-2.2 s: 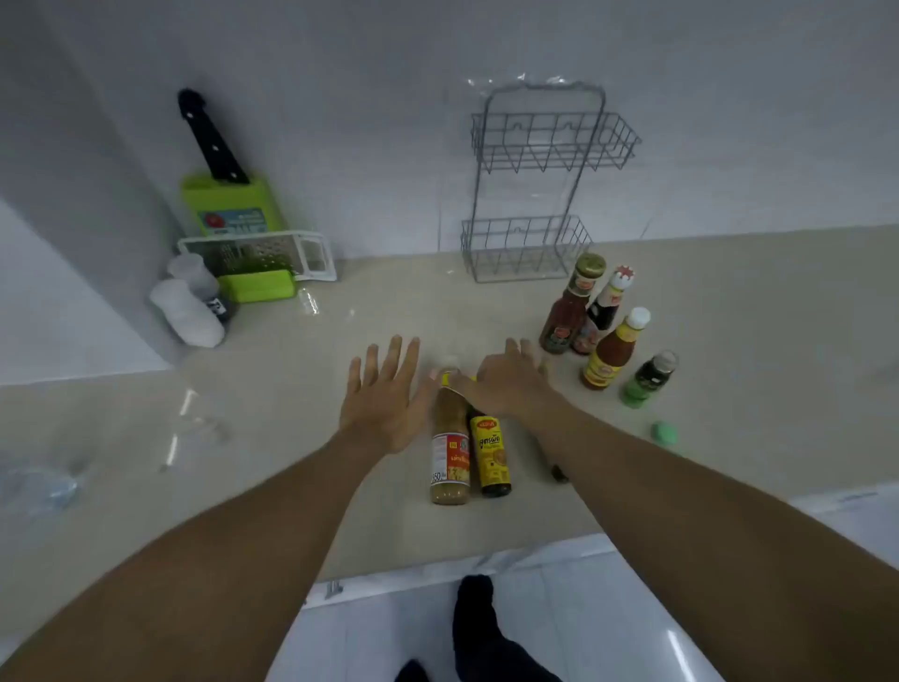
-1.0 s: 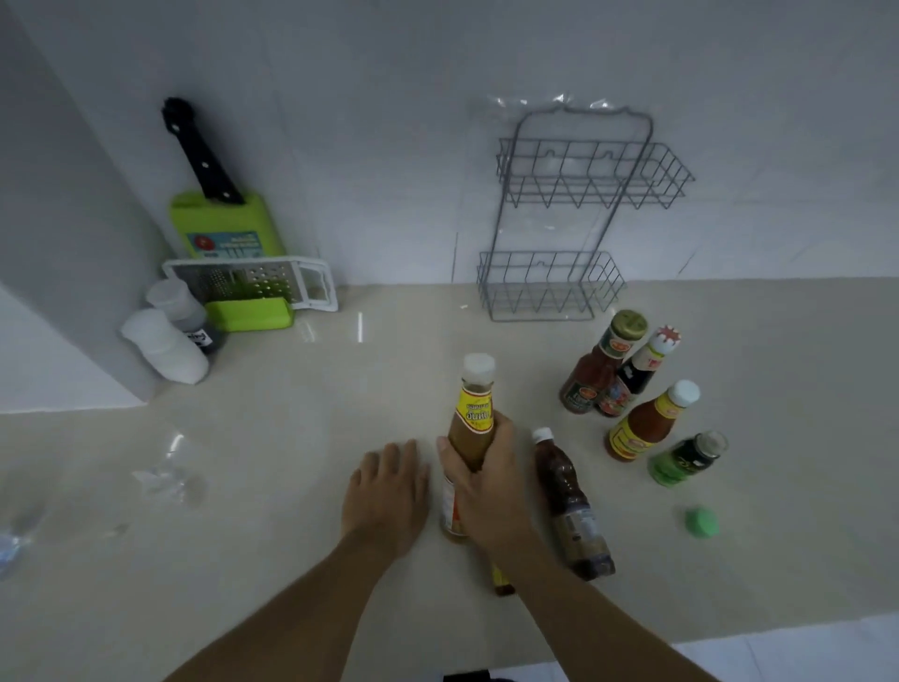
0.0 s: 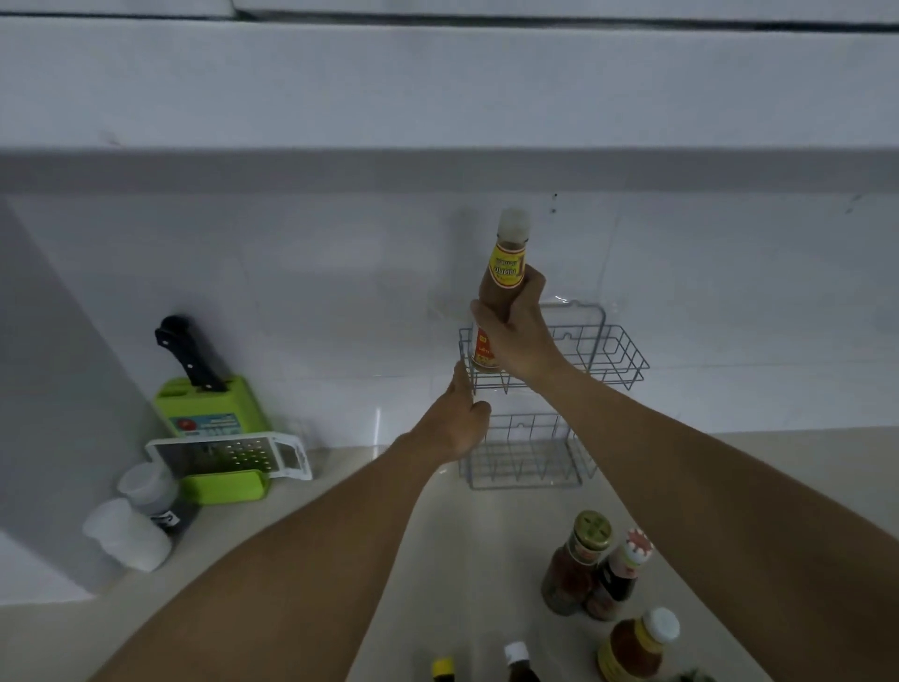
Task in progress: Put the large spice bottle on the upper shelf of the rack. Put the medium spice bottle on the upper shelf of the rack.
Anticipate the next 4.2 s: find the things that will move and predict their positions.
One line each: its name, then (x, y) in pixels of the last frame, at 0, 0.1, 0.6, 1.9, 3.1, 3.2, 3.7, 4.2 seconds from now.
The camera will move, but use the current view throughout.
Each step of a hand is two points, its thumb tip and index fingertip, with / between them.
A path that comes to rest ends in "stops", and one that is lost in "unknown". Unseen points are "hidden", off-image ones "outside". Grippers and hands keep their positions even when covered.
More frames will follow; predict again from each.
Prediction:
large tan sauce bottle with yellow neck label: (499, 295) (494, 306) (474, 381) (488, 318) stops
medium Maggi bottle with yellow cap: (444, 671) (444, 671) (444, 671) outside (533, 311) (527, 324) (525, 333) (526, 335)
left hand: (482, 404)/(460, 359) (480, 404)/(463, 359) (464, 469)/(459, 417) outside/(399, 658) (486, 406)/(465, 358) (488, 407)/(469, 355) (492, 408)/(469, 355) (470, 479)/(444, 433)
right hand: (478, 306)/(510, 273) (473, 316)/(504, 285) (456, 418)/(481, 361) outside (521, 321)/(535, 286) (515, 333)/(526, 301) (520, 365)/(527, 309) (483, 408)/(519, 368)

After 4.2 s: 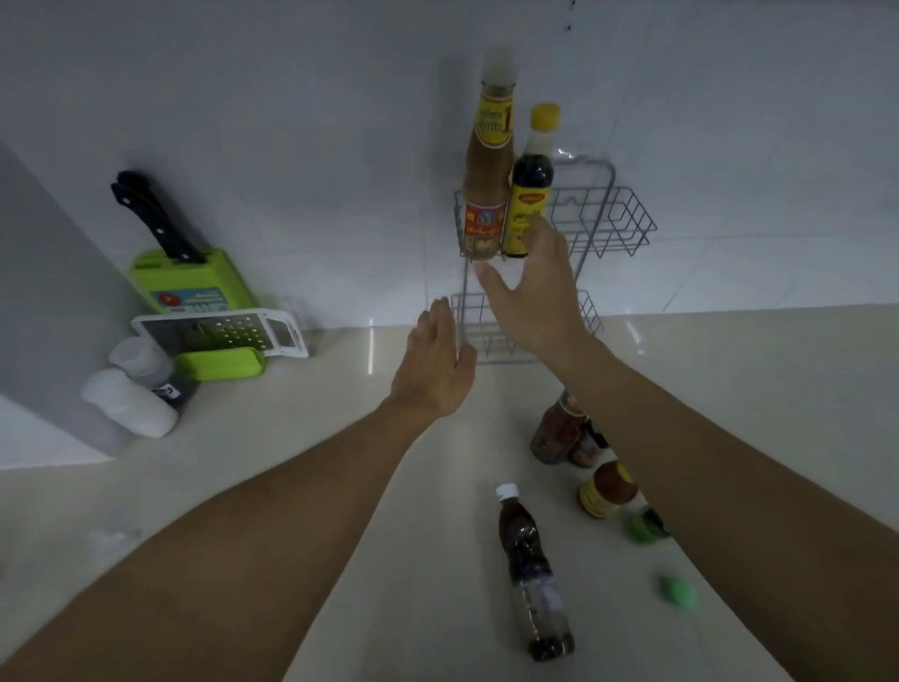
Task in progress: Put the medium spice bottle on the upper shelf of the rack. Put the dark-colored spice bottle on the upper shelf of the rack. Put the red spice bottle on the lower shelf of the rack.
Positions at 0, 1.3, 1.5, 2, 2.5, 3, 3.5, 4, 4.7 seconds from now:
dark brown plastic bottle with white cap: (534, 577) (505, 527) (504, 448) (593, 173) (570, 177) stops
red sauce bottle with gold cap: (559, 429) (559, 429) (559, 429) (559, 429) (559, 429) (559, 429) (559, 429) (574, 413) (540, 372)
left hand: (467, 341)/(440, 299) (470, 516)/(455, 470) (474, 461)/(461, 420) (495, 279)/(463, 223) (505, 280)/(464, 215) (504, 282)/(467, 211) (518, 358)/(487, 300) (578, 430)/(579, 416) (549, 368)/(543, 363)
right hand: (482, 262)/(521, 220) (462, 489)/(498, 468) (475, 426)/(507, 386) (582, 170)/(614, 122) (559, 181)/(576, 136) (552, 210)/(565, 168) (569, 265)/(597, 217) (568, 398)/(571, 378) (523, 303)/(577, 317)

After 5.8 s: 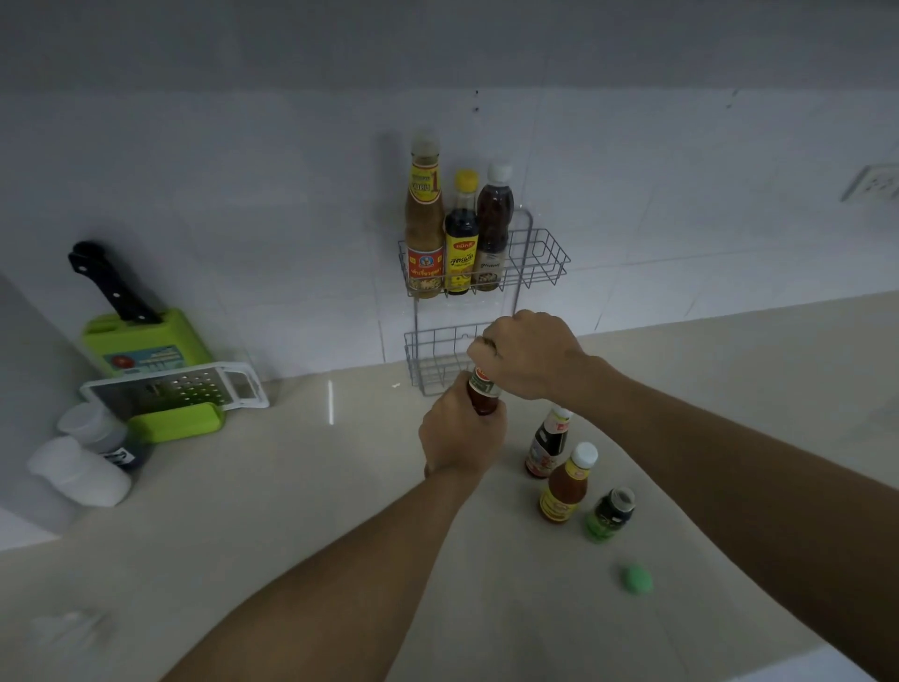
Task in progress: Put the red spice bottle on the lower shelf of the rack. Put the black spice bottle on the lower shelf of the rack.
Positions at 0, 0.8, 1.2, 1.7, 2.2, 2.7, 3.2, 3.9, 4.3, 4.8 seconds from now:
red sauce bottle with gold cap: (479, 405) (451, 337) (435, 336) (426, 345) stops
black sauce bottle with red-and-white cap: (549, 442) (549, 442) (549, 442) (549, 442) (549, 442) (549, 442) (547, 430) (482, 384) (474, 393) (472, 403)
left hand: (491, 400)/(482, 392) (449, 393)/(429, 366) (436, 391)/(417, 365) (434, 393)/(423, 360) (436, 395)/(420, 359) (499, 423)/(488, 385) (557, 450)/(558, 430) (498, 391)/(486, 389) (488, 398)/(475, 394) (483, 406)/(468, 398)
right hand: (473, 339)/(504, 360) (443, 349)/(447, 326) (429, 335)/(433, 319) (415, 331)/(424, 320) (411, 334)/(422, 316) (486, 343)/(504, 328) (544, 408)/(554, 411) (465, 317)/(505, 336) (459, 327)/(495, 337) (475, 332)/(494, 343)

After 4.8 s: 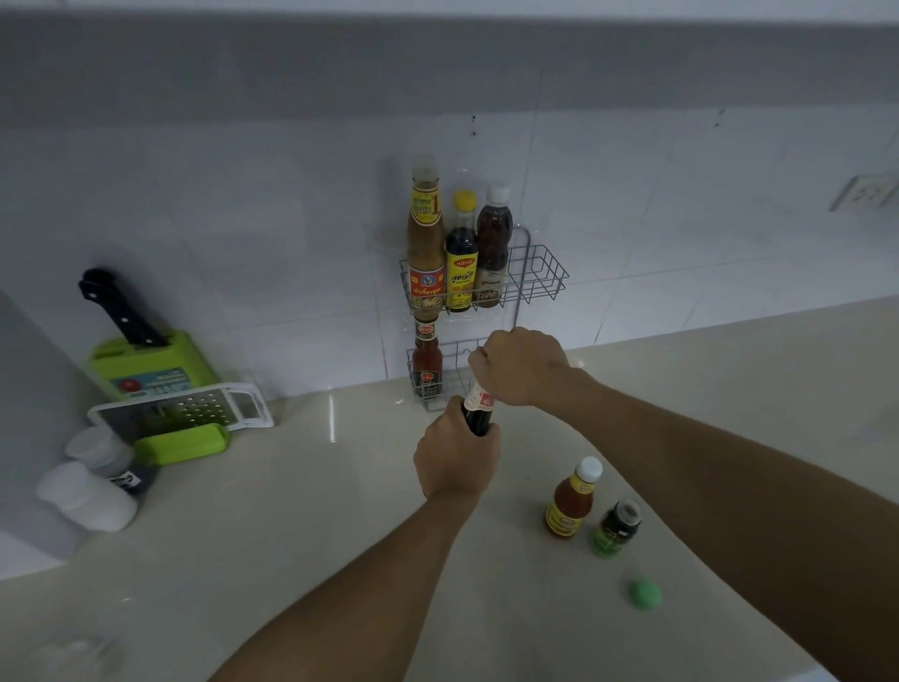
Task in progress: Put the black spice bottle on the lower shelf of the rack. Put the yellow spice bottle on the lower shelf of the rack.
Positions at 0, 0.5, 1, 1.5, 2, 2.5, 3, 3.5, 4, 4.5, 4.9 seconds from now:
black sauce bottle with red-and-white cap: (476, 419) (471, 394) (475, 350) (458, 349) (455, 359) stops
orange sauce bottle with yellow label and white cap: (572, 499) (572, 499) (572, 499) (572, 499) (572, 499) (572, 499) (572, 498) (556, 433) (523, 415) (514, 436) (519, 437)
left hand: (487, 422)/(472, 414) (488, 413)/(465, 391) (472, 411)/(453, 376) (451, 404)/(431, 376) (445, 407)/(427, 374) (508, 463)/(497, 418) (589, 518)/(582, 484) (580, 454)/(557, 444) (543, 426)/(523, 415) (541, 451)/(520, 443) (540, 453)/(522, 444)
right hand: (478, 349)/(496, 360) (445, 382)/(467, 386) (470, 344)/(479, 337) (453, 341)/(459, 329) (449, 348)/(457, 340) (509, 347)/(526, 322) (562, 470)/(569, 471) (554, 366)/(562, 377) (536, 357)/(545, 357) (510, 367)/(555, 394) (520, 364)/(540, 387)

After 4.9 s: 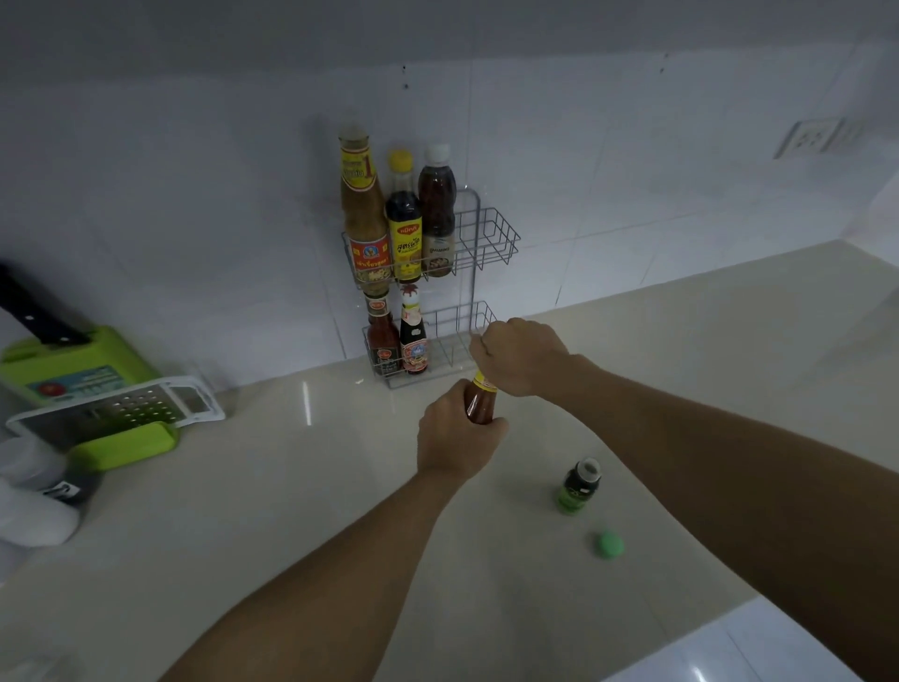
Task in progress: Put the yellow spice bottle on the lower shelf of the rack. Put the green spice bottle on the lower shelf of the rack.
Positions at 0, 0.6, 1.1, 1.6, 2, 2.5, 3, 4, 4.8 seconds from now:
orange sauce bottle with yellow label and white cap: (478, 408) (464, 361) (457, 305) (439, 326) stops
small dark bottle with green label: (579, 485) (579, 485) (579, 485) (579, 485) (579, 485) (579, 485) (579, 485) (539, 410) (522, 415)
green bottle cap: (608, 544) (608, 544) (608, 544) (608, 544) (608, 544) (608, 544) (608, 544) (574, 373) (543, 389)
left hand: (498, 422)/(479, 415) (475, 368)/(465, 347) (440, 369)/(422, 346) (412, 373)/(390, 350) (401, 382)/(391, 345) (418, 384)/(387, 379) (579, 493)/(573, 432) (557, 425)/(539, 418) (540, 425)/(525, 418)
right hand: (472, 333)/(494, 355) (454, 344)/(456, 338) (454, 307)/(455, 293) (433, 317)/(438, 307) (434, 321)/(439, 313) (455, 315)/(470, 295) (610, 430)/(601, 411) (578, 383)/(563, 361) (529, 371)/(546, 377)

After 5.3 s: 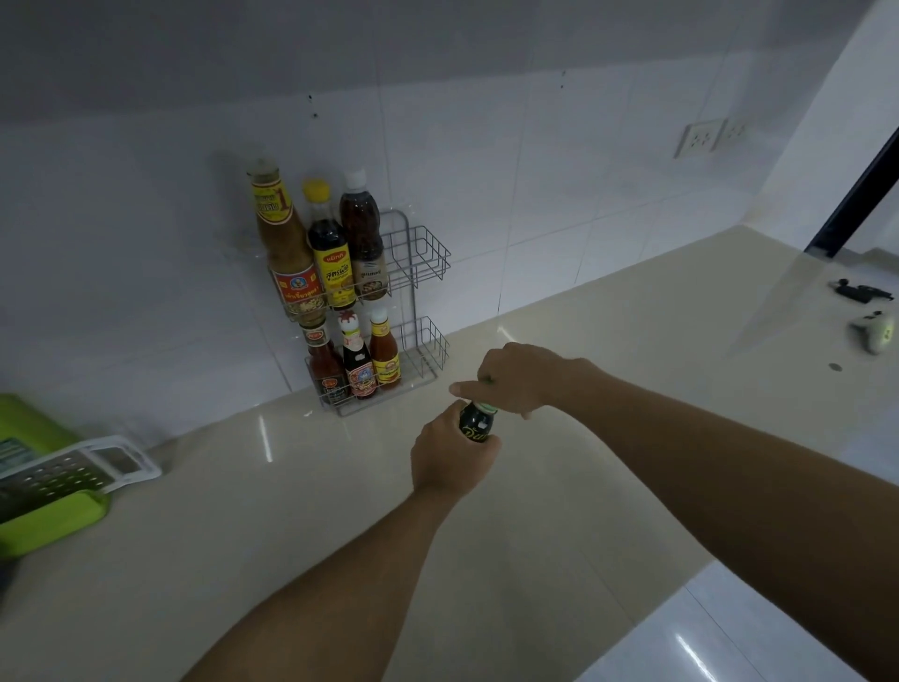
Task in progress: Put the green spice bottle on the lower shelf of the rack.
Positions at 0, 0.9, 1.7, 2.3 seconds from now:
small dark bottle with green label: (473, 426) (447, 415) (407, 333) (407, 346)
green bottle cap: (485, 405) (456, 377) (408, 318) (405, 327)
left hand: (489, 439)/(478, 431) (466, 421)/(457, 406) (347, 391)/(304, 382) (350, 394)/(336, 378)
right hand: (452, 384)/(504, 403) (424, 376)/(467, 394) (403, 337)/(407, 321) (401, 349)/(412, 322)

